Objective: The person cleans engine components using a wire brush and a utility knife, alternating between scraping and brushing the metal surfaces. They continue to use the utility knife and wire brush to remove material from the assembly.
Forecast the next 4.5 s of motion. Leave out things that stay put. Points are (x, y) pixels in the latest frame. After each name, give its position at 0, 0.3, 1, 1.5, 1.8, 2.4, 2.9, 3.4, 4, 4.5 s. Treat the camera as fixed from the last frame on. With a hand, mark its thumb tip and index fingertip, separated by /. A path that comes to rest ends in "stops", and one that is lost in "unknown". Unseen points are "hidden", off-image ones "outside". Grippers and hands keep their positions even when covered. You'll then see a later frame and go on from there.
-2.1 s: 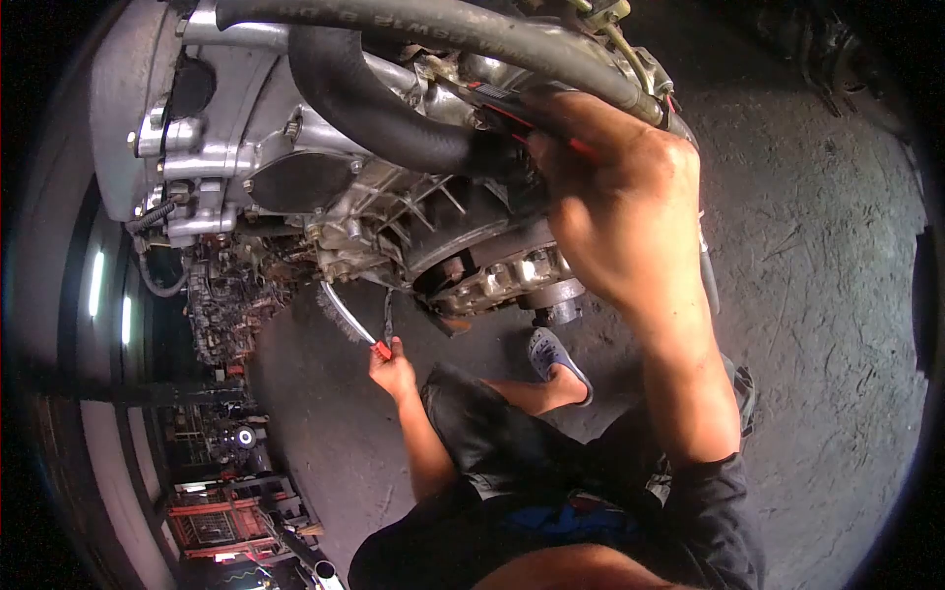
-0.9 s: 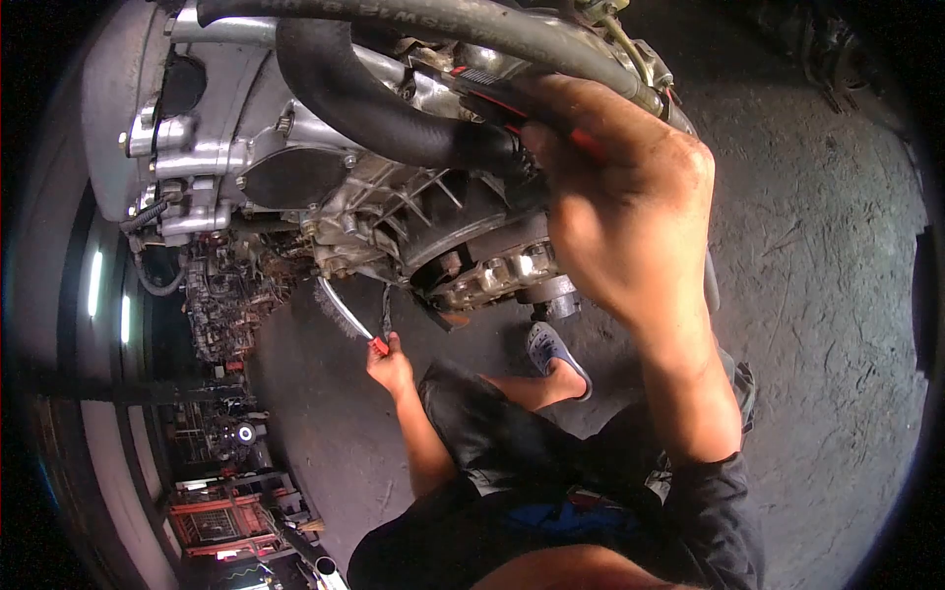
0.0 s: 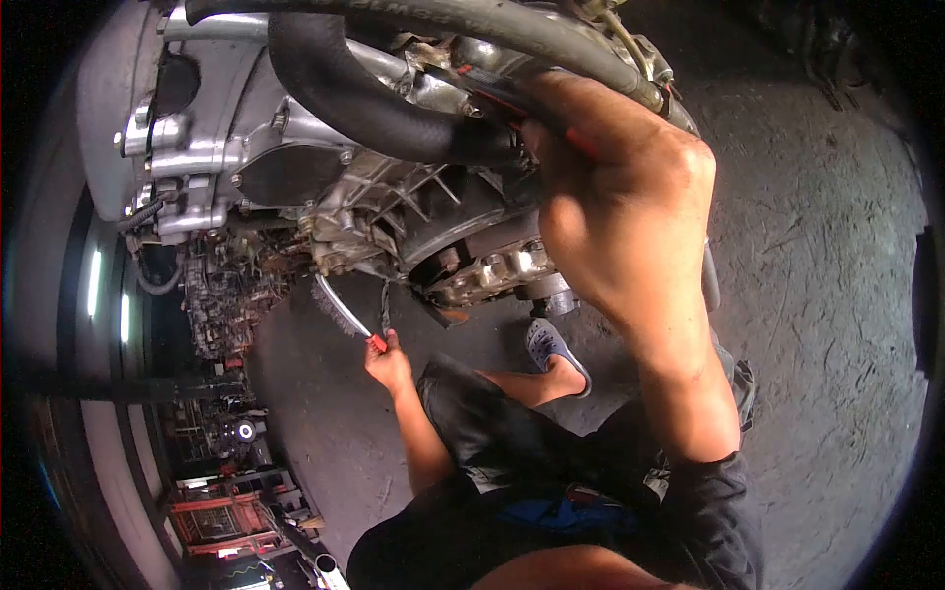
right hand: (555, 136)/(537, 90) (544, 133)/(534, 83) (542, 128)/(532, 89) (556, 147)/(546, 115) (552, 152)/(540, 119) (561, 156)/(551, 119) (555, 133)/(543, 88) (546, 150)/(536, 113) (544, 148)/(534, 105) (547, 147)/(540, 100)

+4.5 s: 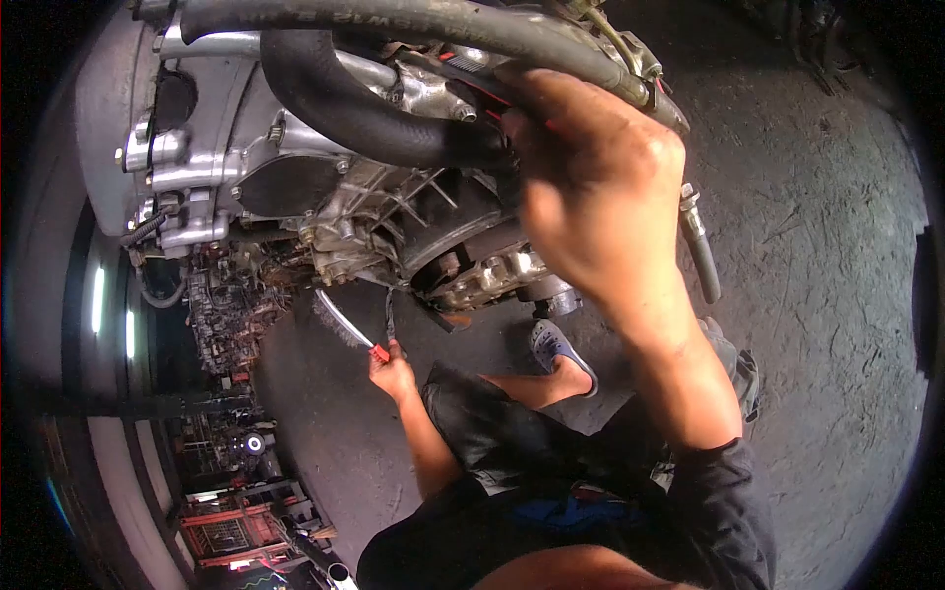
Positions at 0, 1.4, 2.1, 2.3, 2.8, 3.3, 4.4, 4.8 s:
red and black utility knife: (484, 81) (485, 109) (470, 103) (468, 107) (471, 100) (464, 101) (474, 103) (489, 96)
right hand: (534, 145)/(525, 100) (539, 141)/(512, 97) (530, 134)/(498, 99) (526, 142)/(498, 105) (537, 135)/(505, 94) (518, 143)/(490, 98) (548, 144)/(509, 94) (564, 131)/(527, 76)

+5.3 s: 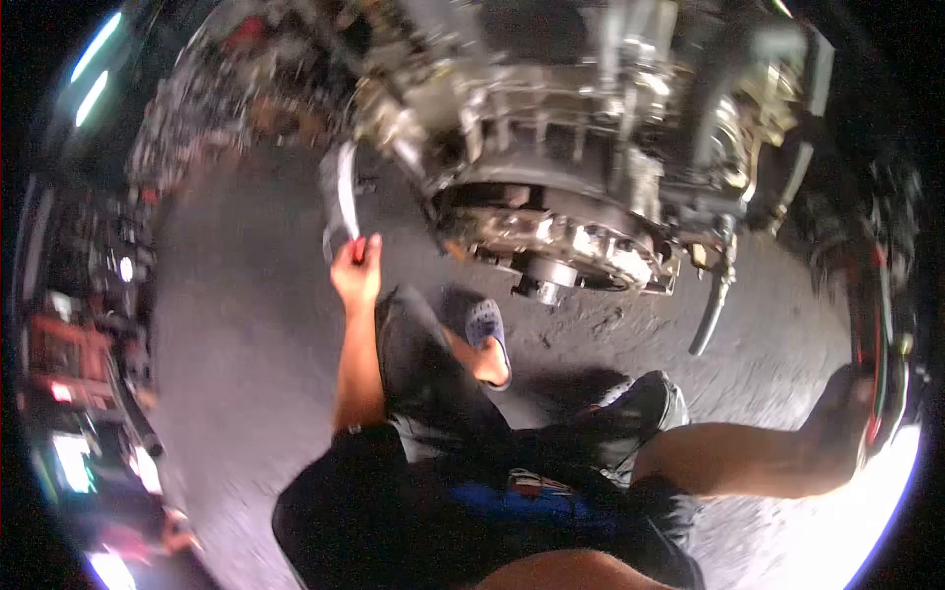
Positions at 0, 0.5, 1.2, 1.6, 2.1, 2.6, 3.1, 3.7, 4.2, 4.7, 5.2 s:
red and black utility knife: (871, 324) (468, 213) (526, 208) (855, 271) (747, 171) (754, 159) (761, 138) (860, 266) (524, 348) (491, 344) (529, 381)
wire brush with red handle: (349, 209) (416, 248) (406, 232) (329, 243) (382, 235) (379, 235) (366, 229) (373, 243) (548, 300) (513, 304) (565, 337)
left hand: (376, 239)/(363, 251) (399, 270)/(383, 267) (389, 262)/(374, 261) (347, 252)/(344, 254) (382, 253)/(383, 256) (383, 250)/(381, 254) (372, 246)/(370, 249) (372, 280)/(349, 272) (522, 376)/(532, 369) (482, 380)/(488, 380) (518, 426)/(541, 374)
right hand: (869, 358)/(890, 332) (501, 235)/(498, 212) (555, 234)/(558, 205) (836, 347)/(872, 326) (736, 203)/(766, 183) (751, 192)/(764, 164) (756, 177)/(768, 147) (852, 322)/(879, 293) (549, 390)/(561, 371) (516, 389)/(501, 376) (536, 375)/(533, 374)

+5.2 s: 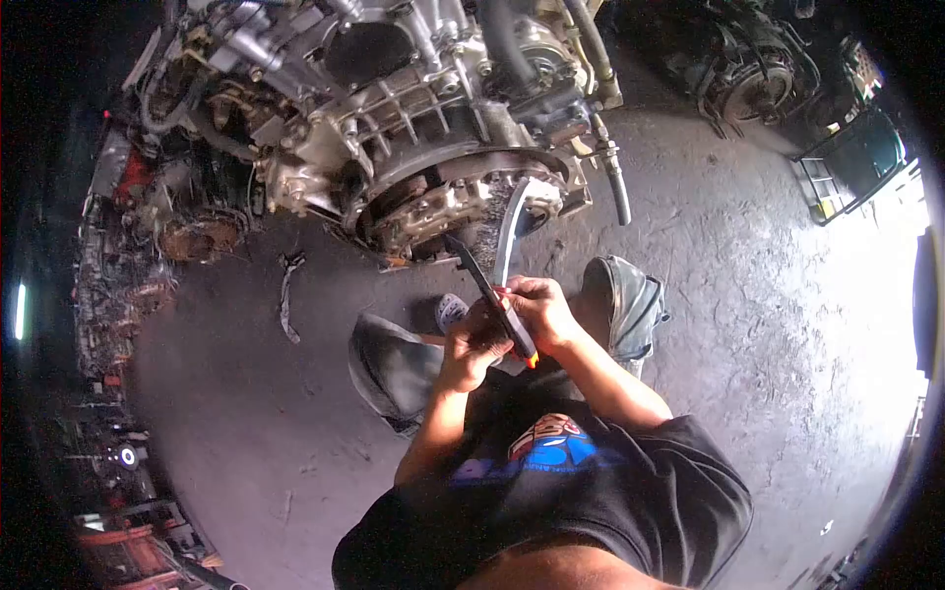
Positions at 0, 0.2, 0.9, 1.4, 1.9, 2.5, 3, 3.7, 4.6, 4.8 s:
red and black utility knife: (495, 302) (497, 305) (377, 215) outside outside (466, 4) (454, 12) (359, 285) (348, 292) (348, 284)
wire brush with red handle: (503, 258) (562, 234) (739, 218) (603, 62) (608, 86) (618, 85) (628, 83) (503, 117) (488, 95) (485, 81)
left hand: (507, 341)/(501, 293) (507, 329)/(496, 279) (390, 238)/(390, 216) outside outside outside outside (385, 276)/(385, 282) (370, 284)/(368, 282) (370, 280)/(371, 280)
right hand: (499, 298)/(497, 301) (543, 281)/(539, 277) (721, 267)/(727, 250) (624, 111)/(629, 102) (625, 126)/(626, 117) (565, 48)/(561, 54) (662, 125)/(650, 113) (493, 159)/(511, 129) (485, 127)/(490, 116) (481, 122)/(485, 115)

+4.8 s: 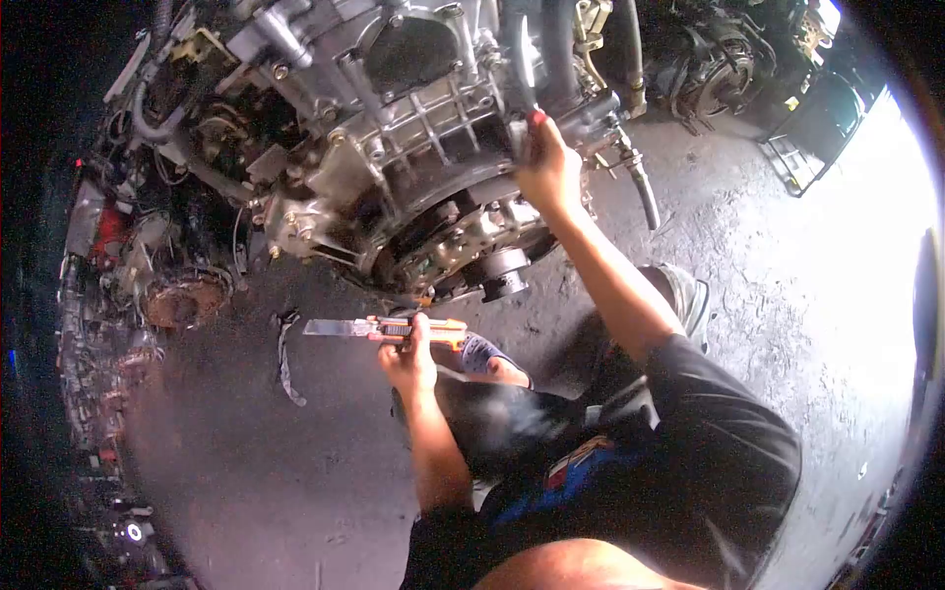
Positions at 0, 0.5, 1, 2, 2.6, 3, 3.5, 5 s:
red and black utility knife: (390, 329) (397, 320) (408, 312) (382, 340) (391, 327) (395, 319) (398, 309) (379, 307)
wire brush with red handle: (530, 91) (527, 82) (522, 79) (532, 82) (528, 82) (537, 104) (540, 102) (562, 178)
left hand: (417, 320)/(415, 321) (426, 308)/(428, 314) (435, 299)/(439, 320) (406, 330)/(406, 341) (414, 315)/(415, 321) (415, 309)/(411, 328) (422, 294)/(422, 305) (401, 290)/(373, 288)
right hand: (529, 134)/(531, 127) (524, 135)/(525, 117) (530, 130)/(533, 113) (539, 125)/(540, 126) (535, 133)/(536, 119) (542, 153)/(540, 130) (542, 146)/(547, 124) (598, 230)/(595, 205)

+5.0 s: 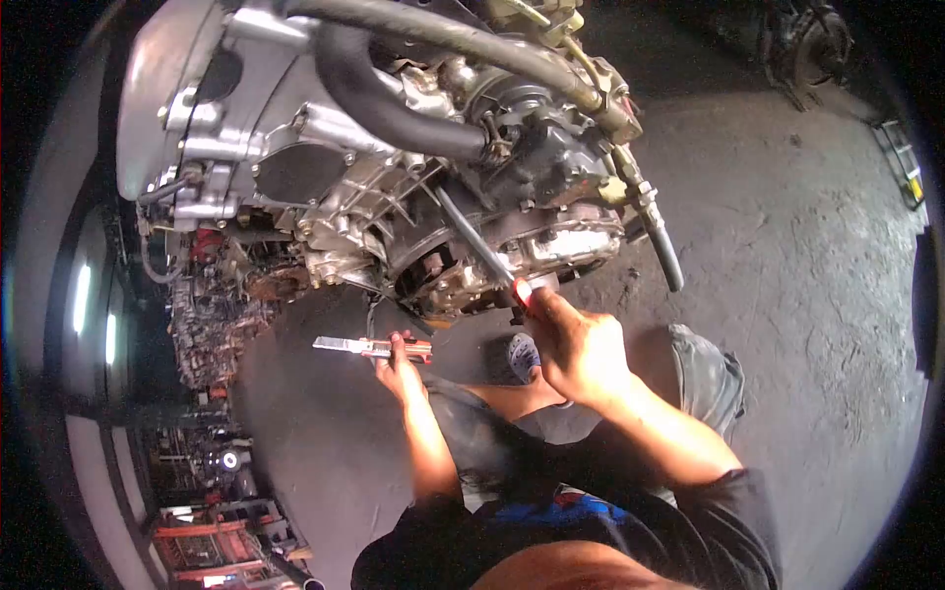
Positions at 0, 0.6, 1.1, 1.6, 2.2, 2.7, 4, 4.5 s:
red and black utility knife: (378, 348) (394, 294) (399, 185) (384, 109) (370, 98) (369, 94) (264, 264) (490, 387)
wire brush with red handle: (495, 263) (519, 283) (518, 289) (524, 288) (528, 286) (526, 278) (519, 282) (522, 329)
left hand: (395, 336)/(378, 328) (428, 315)/(402, 283) (414, 219)/(384, 187) (364, 149)/(346, 150) (340, 132)/(309, 116) (332, 132)/(303, 115) (243, 320)/(197, 321) (512, 409)/(501, 384)
right hand: (538, 327)/(539, 294) (566, 335)/(563, 315) (567, 337)/(557, 309) (573, 329)/(562, 305) (574, 324)/(568, 310) (569, 324)/(567, 302) (564, 312)/(571, 300) (546, 343)/(553, 332)

